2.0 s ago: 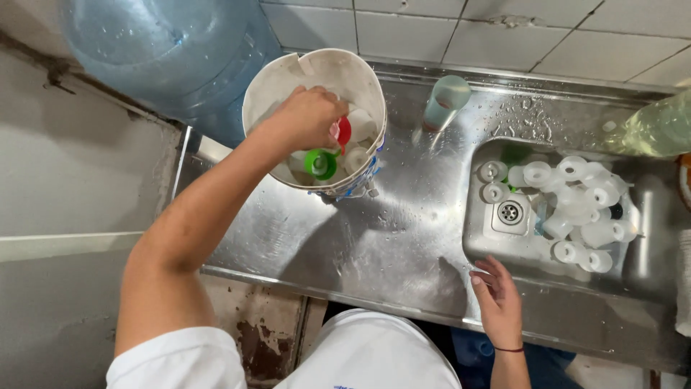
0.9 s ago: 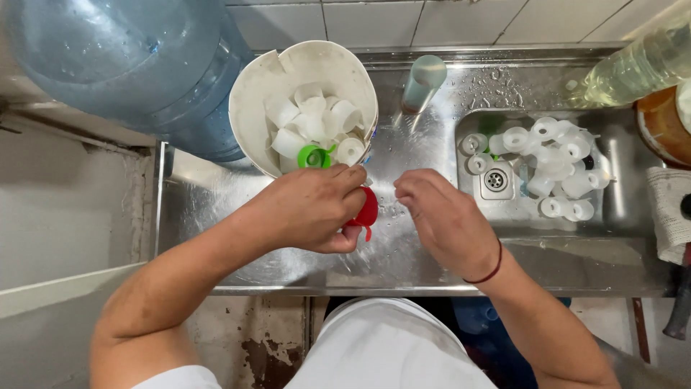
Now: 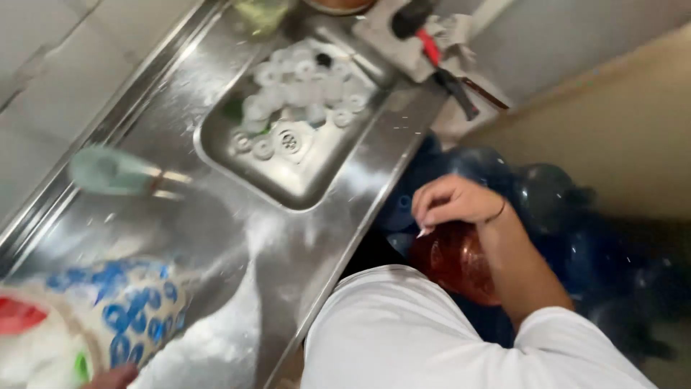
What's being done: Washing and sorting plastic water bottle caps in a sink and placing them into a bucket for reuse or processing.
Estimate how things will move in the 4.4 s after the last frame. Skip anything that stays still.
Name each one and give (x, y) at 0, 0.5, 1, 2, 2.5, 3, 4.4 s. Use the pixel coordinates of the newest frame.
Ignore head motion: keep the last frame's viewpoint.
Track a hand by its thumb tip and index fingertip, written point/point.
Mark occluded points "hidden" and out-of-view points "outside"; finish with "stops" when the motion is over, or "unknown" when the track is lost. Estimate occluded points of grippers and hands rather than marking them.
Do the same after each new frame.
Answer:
right hand: (428, 218)/(426, 219) (485, 162)/(480, 161) (416, 78)/(412, 80) outside outside outside outside

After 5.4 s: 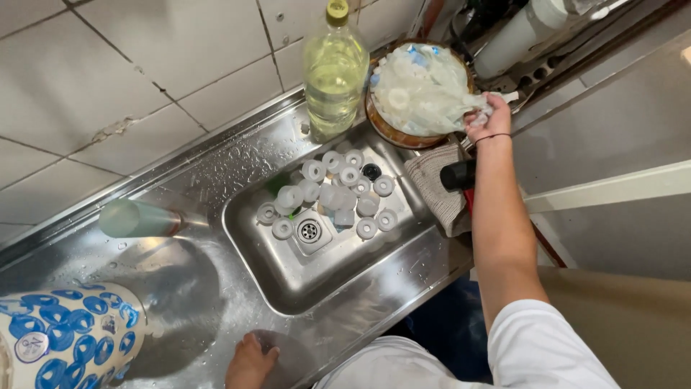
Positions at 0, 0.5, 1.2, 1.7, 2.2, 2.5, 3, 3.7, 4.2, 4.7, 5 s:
handful of small white plastic plugs: (482, 115) (472, 101) (282, 308) (198, 316) (203, 306) stops
small blue plastic plug: hidden hidden hidden hidden hidden hidden hidden hidden hidden (424, 94) (340, 181)
small white plastic plug: hidden hidden hidden hidden hidden hidden hidden hidden hidden (433, 84) (283, 249)
left hand: (277, 348)/(254, 339) (277, 347)/(257, 341) (282, 316)/(267, 303) (196, 326)/(195, 320) (190, 380)/(191, 373) (203, 370)/(205, 365) (287, 336)/(273, 349) (288, 324)/(285, 333) (288, 321)/(280, 340) (290, 315)/(281, 337) (281, 323)/(277, 336)
right hand: (485, 95)/(486, 96) (476, 80)/(479, 78) (277, 293)/(277, 292) (183, 307)/(183, 305) (196, 299)/(183, 288) (257, 295)/(252, 290) (430, 135)/(427, 125) (414, 79)/(407, 69) (436, 81)/(429, 76) (431, 93)/(435, 83) (285, 249)/(283, 240)

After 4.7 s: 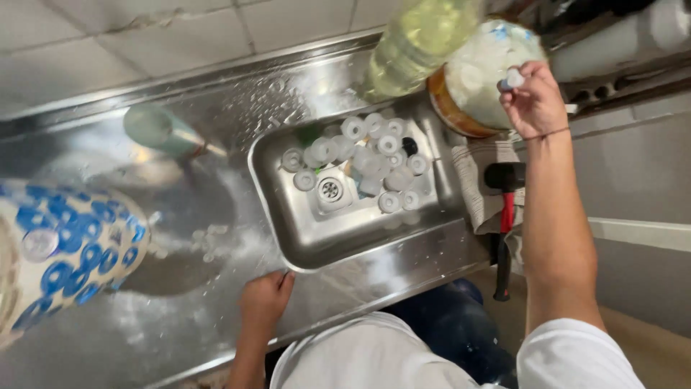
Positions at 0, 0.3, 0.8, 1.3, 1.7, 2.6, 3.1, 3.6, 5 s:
translucent white bottle cap: (304, 179) (304, 179) (304, 179) (304, 179) (322, 199) (206, 314) (84, 377) hidden hidden
small blue plastic plug: (504, 85) (385, 155) (219, 251) stops
small white plastic plug: (515, 77) (300, 207) (240, 218) (340, 286) (366, 243) hidden hidden hidden hidden
left hand: (292, 275)/(279, 293) (285, 282)/(278, 293) (200, 346)/(199, 347) (310, 228)/(309, 212) (313, 202)/(314, 199) (215, 293)/(226, 306) outside/(63, 379) outside (159, 314)/(190, 313)
right hand: (509, 86)/(519, 77) (302, 208)/(302, 198) (240, 222)/(238, 213) (342, 289)/(341, 277) (368, 246)/(369, 240) (190, 332)/(178, 302) (129, 364)/(101, 335) (330, 300)/(331, 284) (208, 285)/(209, 277)

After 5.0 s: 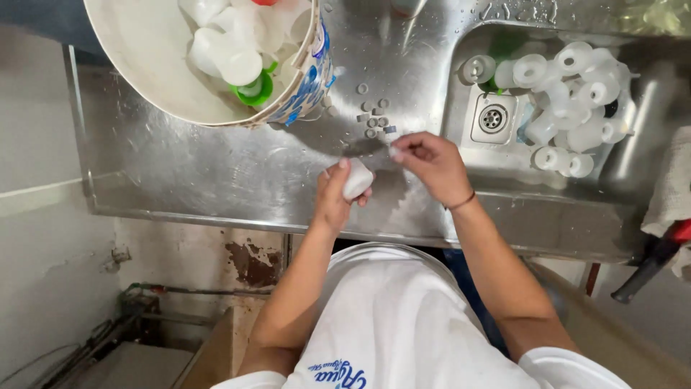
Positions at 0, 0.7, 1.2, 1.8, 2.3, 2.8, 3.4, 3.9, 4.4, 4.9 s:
translucent white bottle cap: (355, 179) (338, 188) (150, 88) hidden hidden hidden hidden hidden hidden hidden
translucent white bottle cap: hidden hidden hidden (565, 126) (469, 160) (338, 201) (338, 173) (308, 191) hidden hidden
left hand: (348, 161)/(364, 174) (341, 162)/(353, 178) (192, 123)/(39, 68) (471, 237)/(474, 211) (479, 196)/(472, 138) (353, 201)/(337, 200) (336, 150)/(345, 174) (316, 183)/(319, 180) (235, 101)/(192, 37) (517, 228)/(517, 219)
right hand: (394, 155)/(396, 148) (328, 191)/(331, 169) (405, 203)/(408, 177) (555, 133)/(577, 118) (489, 165)/(486, 158) (349, 87)/(365, 82) (329, 187)/(347, 161) (308, 201)/(308, 166) (446, 213)/(447, 194) (515, 117)/(513, 114)

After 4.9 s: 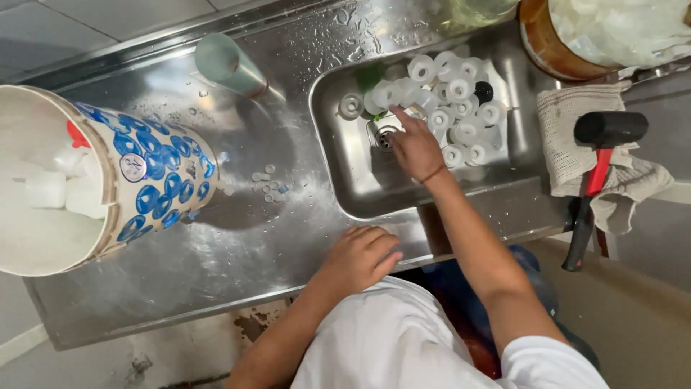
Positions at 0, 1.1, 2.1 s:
translucent white bottle cap: hidden (235, 261) (64, 312)
left hand: (396, 253)/(397, 243) (221, 247)/(247, 250) (83, 310)/(56, 302)
right hand: (392, 141)/(391, 138) (265, 206)/(266, 196) (191, 303)/(184, 265)

